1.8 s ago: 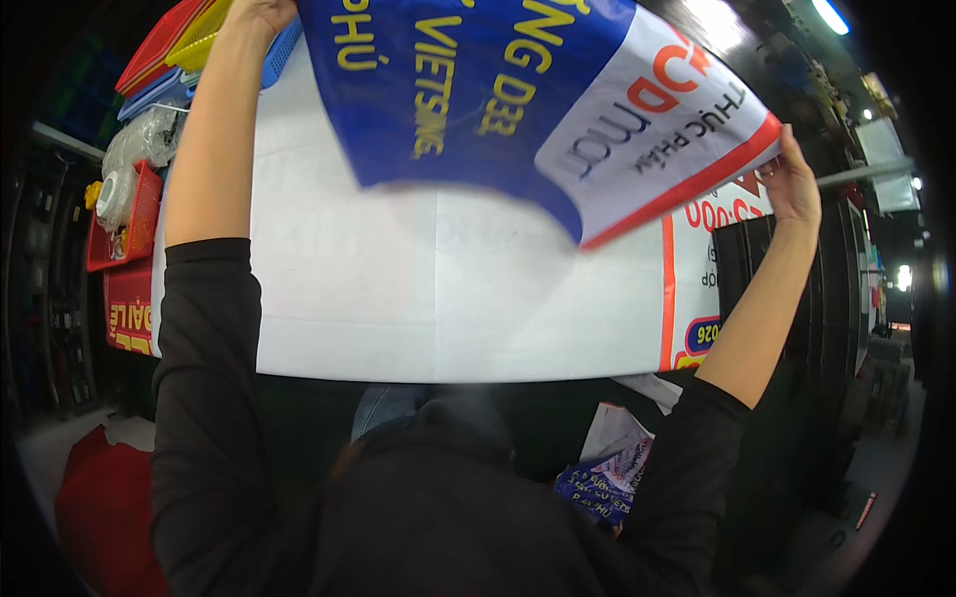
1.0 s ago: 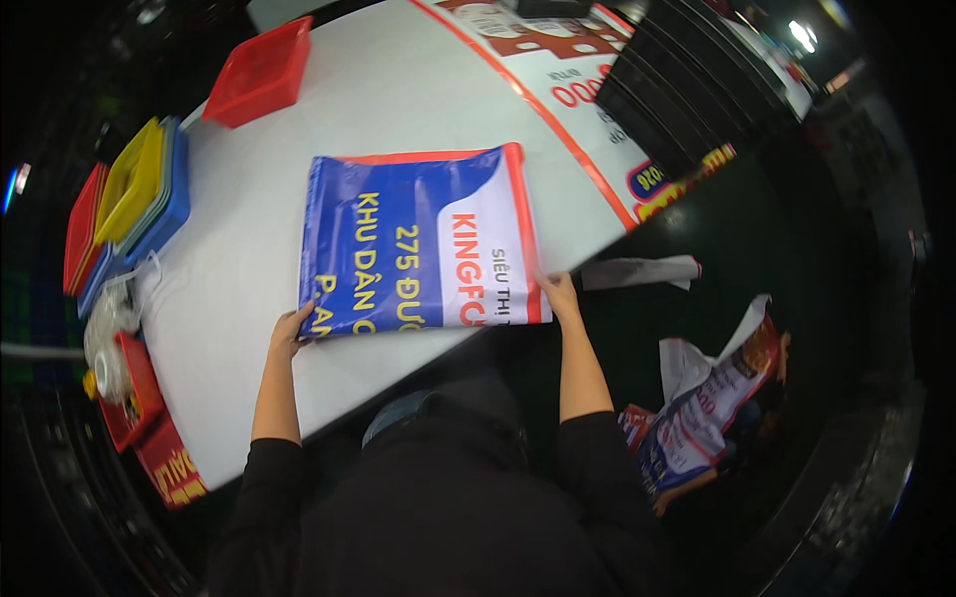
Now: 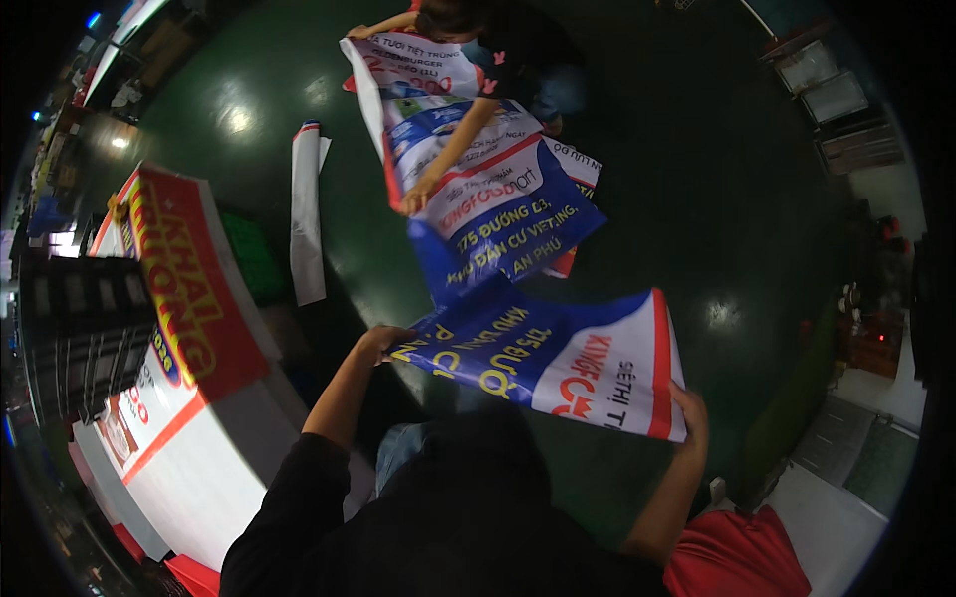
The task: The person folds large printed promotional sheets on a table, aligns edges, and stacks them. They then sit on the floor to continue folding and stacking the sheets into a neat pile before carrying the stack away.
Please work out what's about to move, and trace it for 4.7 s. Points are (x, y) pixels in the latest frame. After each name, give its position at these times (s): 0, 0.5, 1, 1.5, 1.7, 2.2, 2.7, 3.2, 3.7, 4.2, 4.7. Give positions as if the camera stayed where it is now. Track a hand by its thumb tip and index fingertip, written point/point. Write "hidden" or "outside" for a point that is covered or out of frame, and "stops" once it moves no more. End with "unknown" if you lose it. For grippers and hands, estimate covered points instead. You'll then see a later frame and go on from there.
folded blue, white and red banner: (538, 358) (620, 227) (642, 234) (624, 207) (611, 188) (535, 206) stops
large white-backed milk promotion banner: (306, 213) (306, 213) (306, 213) (306, 213) (306, 213) (306, 213) (303, 226) (321, 174) (237, 122) (144, 119) (224, 161)
left hand: (410, 330)/(409, 341) (488, 138)/(489, 144) (364, 315)/(368, 320) (349, 301)/(355, 305) (345, 311)/(351, 314) (325, 327)/(327, 332) (313, 304)/(300, 305) (293, 185)/(306, 185) (94, 158)/(94, 182) (98, 264)/(96, 267) unknown
right hand: (670, 382)/(658, 385) (721, 224)/(711, 223) (699, 201)/(694, 206) (679, 179)/(672, 179) (625, 204)/(619, 208) (406, 301)/(406, 302) (393, 290)/(395, 292) (366, 236)/(364, 195) (234, 138)/(232, 103) (120, 70)/(126, 79) (339, 92)/(364, 70)

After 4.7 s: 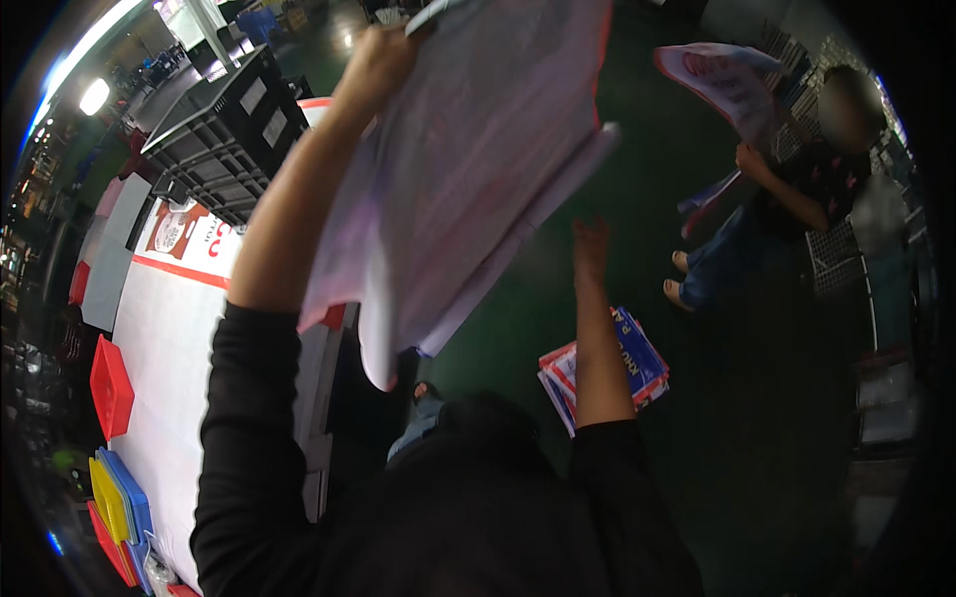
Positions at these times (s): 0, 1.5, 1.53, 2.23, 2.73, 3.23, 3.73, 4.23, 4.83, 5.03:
large white-backed milk promotion banner: (463, 179) (475, 327) (473, 330) (483, 397) (437, 388) (434, 376) (447, 329) (427, 383) (418, 396) (428, 409)
thin metal tie wire: hidden (480, 340) (478, 342) (480, 401) (423, 389) (438, 360) (455, 305) (444, 274) (415, 367) (426, 362)
left hand: (427, 34)/(420, 39) (464, 399)/(452, 360) (458, 392)/(440, 350) (441, 427)/(448, 394) (380, 406)/(379, 384) (376, 440)/(360, 394) (393, 328)/(411, 339) (410, 438)/(431, 417) (371, 430)/(376, 411) (384, 455)/(397, 440)
right hand: (571, 217)/(593, 212) (532, 318)/(526, 305) (526, 319)/(519, 303) (530, 399)/(520, 375) (470, 390)/(468, 379) (492, 343)/(480, 339) (392, 386)/(400, 373) (424, 189)/(413, 193) (470, 346)/(457, 332) (473, 369)/(462, 359)

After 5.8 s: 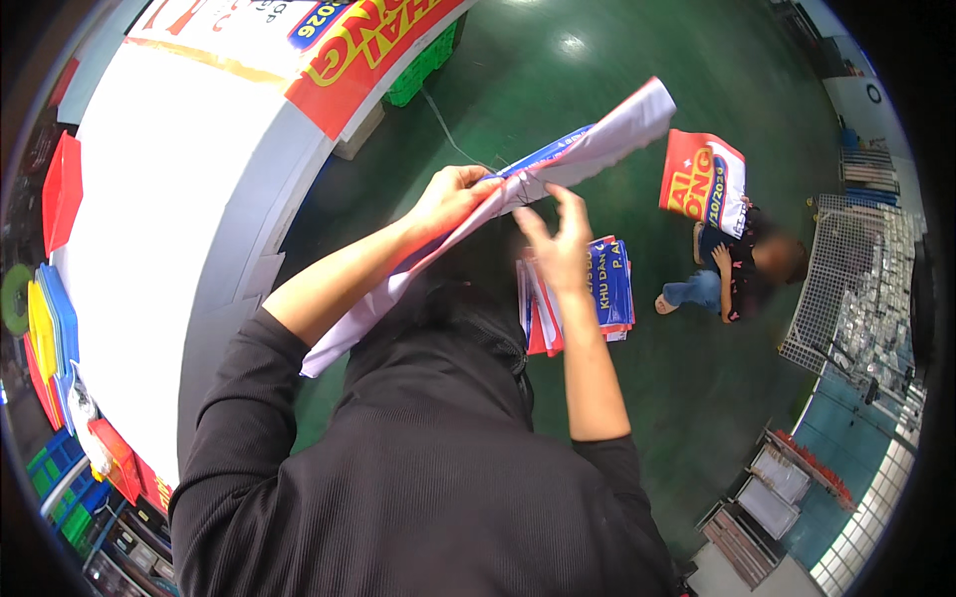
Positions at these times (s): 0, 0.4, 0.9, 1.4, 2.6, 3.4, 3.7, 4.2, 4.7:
large white-backed milk promotion banner: (490, 197) (467, 203) (479, 204) (483, 208) (462, 195) (436, 198) (436, 211) (449, 205) (445, 190)
thin metal tie wire: (485, 164) (532, 191) (492, 188) (527, 215) (595, 193) (581, 209) (558, 201) (536, 219) (632, 207)
left hand: (499, 180)/(499, 187) (471, 167)/(472, 173) (488, 189)/(484, 184) (484, 191)/(478, 189) (441, 180)/(443, 180) (397, 195)/(403, 193) (412, 202)/(417, 199) (424, 202)/(428, 197) (420, 167)/(425, 173)
right hand: (532, 202)/(549, 191) (566, 203)/(567, 228) (543, 178)/(544, 169) (586, 185)/(588, 184) (737, 238)/(722, 223) (810, 276)/(803, 259) (798, 316)/(795, 274) (663, 209)/(648, 220) (715, 283)/(712, 271)

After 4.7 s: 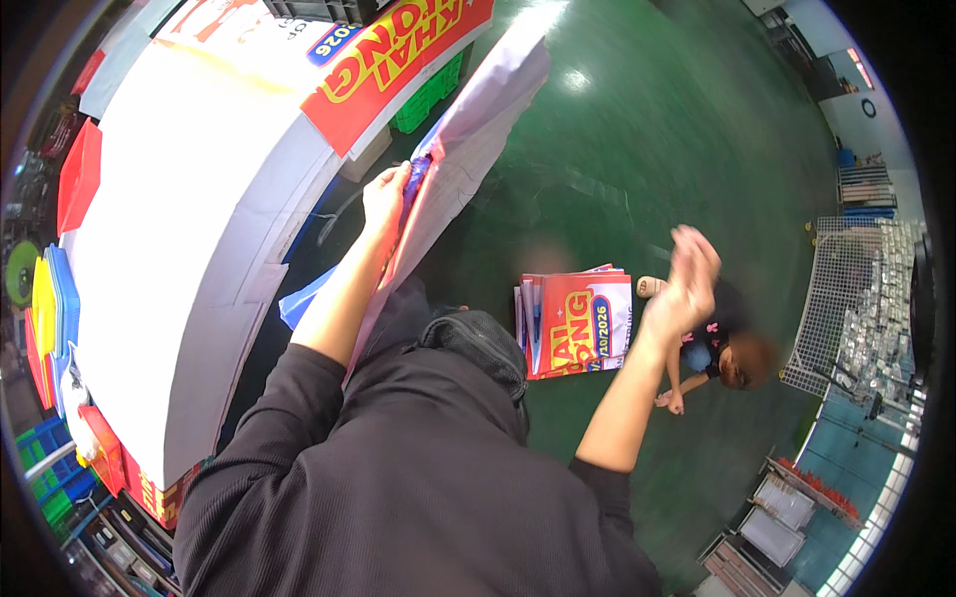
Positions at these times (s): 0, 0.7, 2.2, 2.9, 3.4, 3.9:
large white-backed milk promotion banner: (430, 187) (423, 192) (447, 238) (408, 187) (382, 197) (360, 212)
thin metal tie wire: (590, 182) hidden hidden (487, 236) (647, 426) hidden
left hand: (408, 165)/(413, 172) (427, 158)/(424, 159) (472, 205)/(469, 212) (386, 147)/(377, 161) (359, 127)/(349, 137) (365, 156)/(357, 165)
right hand: (679, 247)/(675, 237) (729, 273)/(748, 266) (508, 155)/(524, 168) (689, 367)/(682, 369) outside (503, 550)/(520, 548)

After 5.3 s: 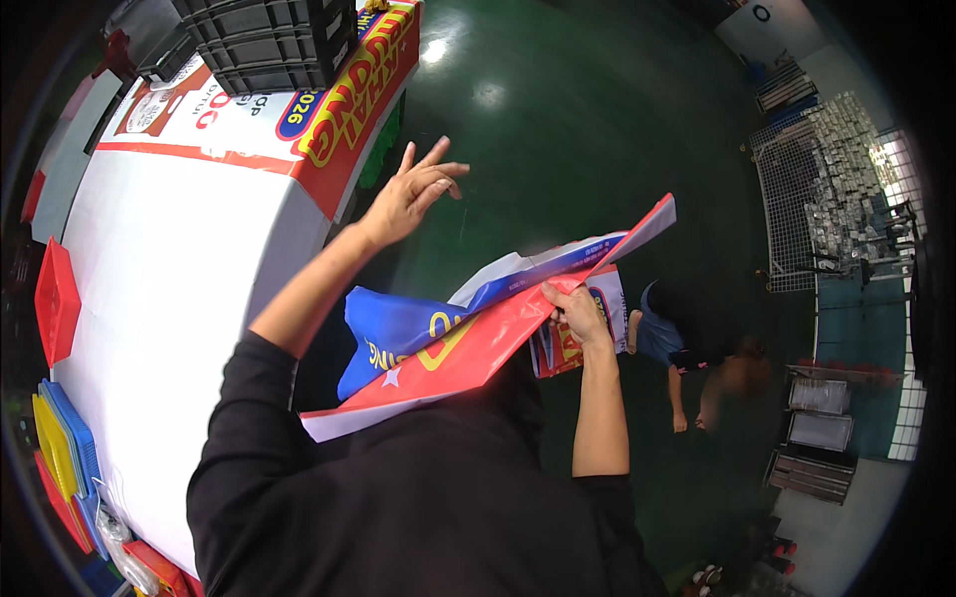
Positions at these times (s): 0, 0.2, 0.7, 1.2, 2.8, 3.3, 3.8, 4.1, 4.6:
large white-backed milk promotion banner: (485, 321) (480, 329) (487, 331) (490, 277) (537, 264) (663, 289) (612, 260) (502, 231) (448, 181)
left hand: (445, 185)/(454, 192) (426, 205)/(407, 220) (447, 181)/(438, 145) (469, 236)/(456, 244) (294, 50)/(272, 57) (757, 69)/(751, 40) (685, 132)/(697, 82) (460, 239)/(444, 221) (441, 299)/(430, 294)
right hand: (542, 281)/(543, 293) (548, 287)/(551, 306) (547, 283)/(551, 306) (585, 322)/(574, 331) (654, 455)/(656, 457) (634, 298)/(672, 283) (610, 244)/(647, 226) (561, 186)/(590, 161) (578, 226)/(594, 202)

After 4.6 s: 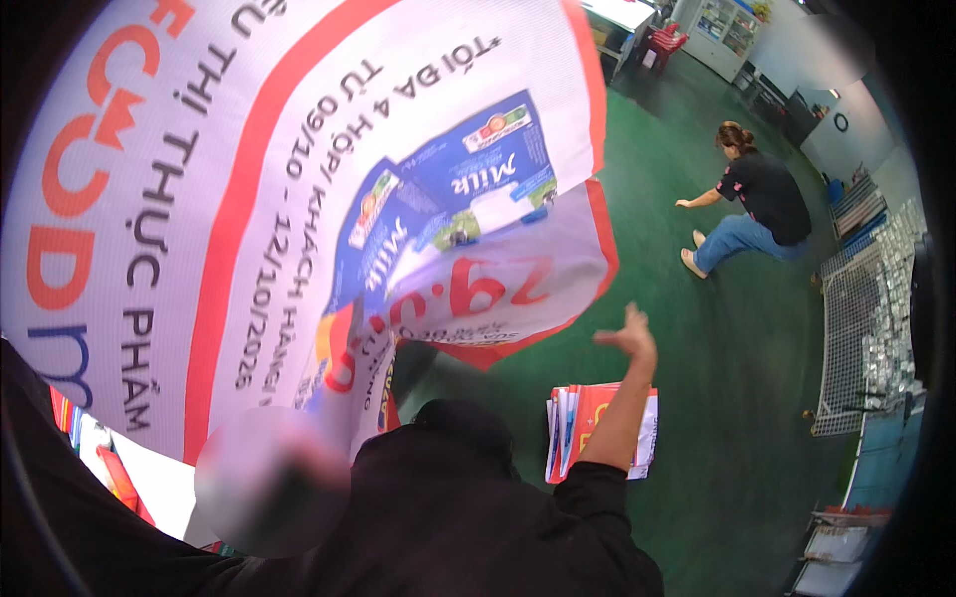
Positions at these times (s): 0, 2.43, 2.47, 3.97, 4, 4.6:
large white-backed milk promotion banner: (403, 231) (768, 152) (754, 150) (640, 4) (650, 16) (696, 76)
left hand: (347, 404)/(339, 391) (623, 45)/(634, 36) (625, 54)/(637, 44) (409, 68)/(404, 27) (444, 29)/outside unknown

